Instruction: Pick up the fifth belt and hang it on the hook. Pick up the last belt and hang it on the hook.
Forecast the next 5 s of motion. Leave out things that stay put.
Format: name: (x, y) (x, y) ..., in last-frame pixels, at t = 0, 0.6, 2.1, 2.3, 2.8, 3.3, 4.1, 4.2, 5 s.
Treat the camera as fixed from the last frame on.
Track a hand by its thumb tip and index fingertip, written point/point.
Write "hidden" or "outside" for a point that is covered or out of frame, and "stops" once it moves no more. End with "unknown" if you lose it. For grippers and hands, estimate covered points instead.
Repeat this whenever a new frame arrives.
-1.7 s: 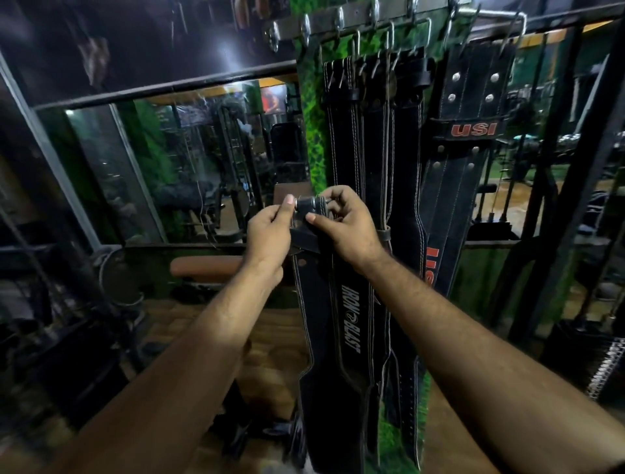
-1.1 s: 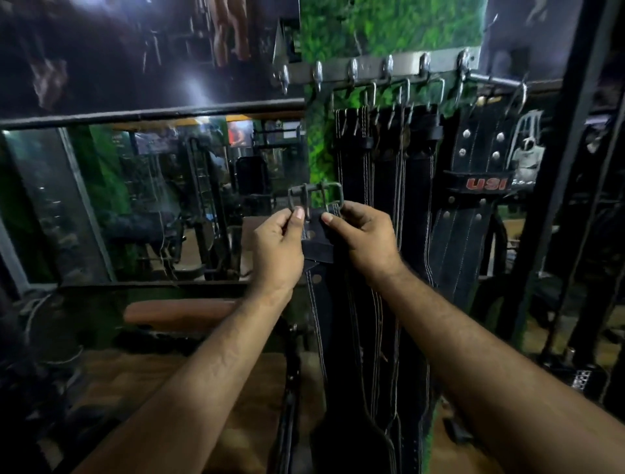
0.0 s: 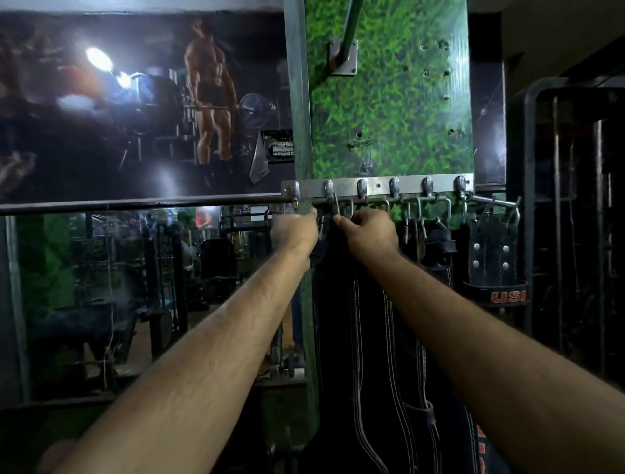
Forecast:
black leather weightlifting belt with single loop: (337, 391) (349, 421) outside outside stops
left hand: (315, 205)/(311, 217) (331, 300)/(336, 303) outside outside outside outside outside outside outside
right hand: (335, 213)/(345, 232) (334, 309)/(348, 335) outside outside outside outside outside outside outside

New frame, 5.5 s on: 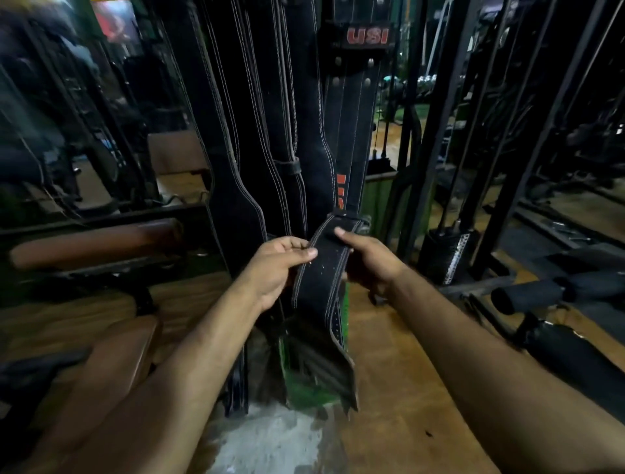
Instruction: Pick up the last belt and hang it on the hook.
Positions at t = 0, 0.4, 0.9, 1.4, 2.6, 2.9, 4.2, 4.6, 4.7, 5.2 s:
black leather weightlifting belt with double loops: (317, 337) (323, 312) (290, 258) (265, 229) (242, 245) (255, 276) (264, 284) (253, 269) (252, 277) (259, 292)
left hand: (315, 257)/(313, 252) (304, 185)/(302, 187) (263, 77)/(270, 84) outside outside (174, 20)/(182, 47) (240, 230)/(223, 251) (241, 207)/(243, 192) (241, 224)/(245, 208) (204, 191)/(212, 204)
right hand: (328, 233)/(320, 249) (304, 160)/(305, 163) (249, 21)/(252, 36) outside/(219, 21) (189, 157)/(197, 160) (219, 225)/(229, 223) (211, 65)/(210, 92) (240, 44)/(234, 74) (238, 54)/(232, 83) (220, 92)/(219, 120)

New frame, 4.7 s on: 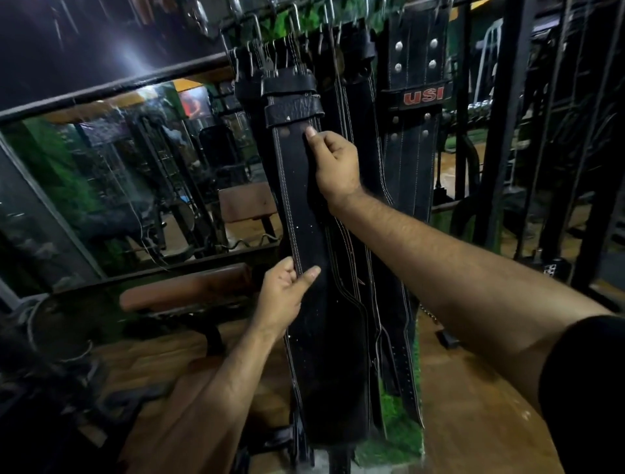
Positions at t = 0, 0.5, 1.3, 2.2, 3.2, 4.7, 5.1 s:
black leather weightlifting belt with single loop: (266, 156) (266, 156) (266, 156) (266, 156) (300, 251) (242, 219) (235, 226)
black leather weightlifting belt with double loops: (326, 323) (333, 338) (326, 360) (350, 366) (350, 303) (306, 213) (298, 213)
left hand: (315, 273)/(318, 258) (284, 246)/(290, 257) (298, 224)/(299, 214) (267, 171)/(277, 175) (237, 86)/(239, 76) (187, 29)/(186, 30) (200, 59)/(197, 61)
right hand: (311, 131)/(305, 154) (296, 163)/(295, 185) (302, 190)/(301, 193) (304, 169)/(295, 184) (316, 78)/(314, 88) (265, 12)/(274, 41) (257, 12)/(263, 36)

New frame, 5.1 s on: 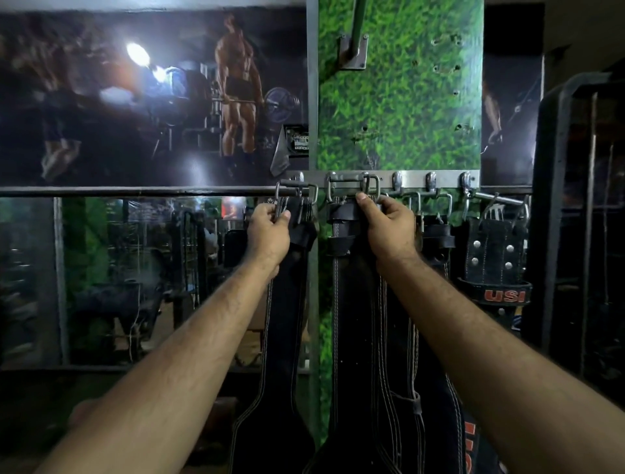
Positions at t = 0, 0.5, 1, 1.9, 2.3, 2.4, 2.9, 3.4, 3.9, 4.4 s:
black leather weightlifting belt with single loop: (276, 401) (285, 399) (277, 406) (291, 366) stops
black leather weightlifting belt with double loops: (356, 401) (334, 411) (340, 424) (331, 462) (330, 464) (334, 465) outside (345, 465) outside outside
left hand: (287, 212)/(281, 211) (290, 225)/(277, 220) (279, 233)/(270, 224) (308, 378)/(278, 346) (314, 361)/(316, 384) (326, 394)/(319, 417) outside/(324, 458) outside outside outside
right hand: (358, 195)/(357, 213) (340, 190)/(341, 214) (337, 208)/(352, 215) (331, 340)/(329, 346) (333, 348)/(332, 356) (335, 372)/(334, 380) outside outside outside outside

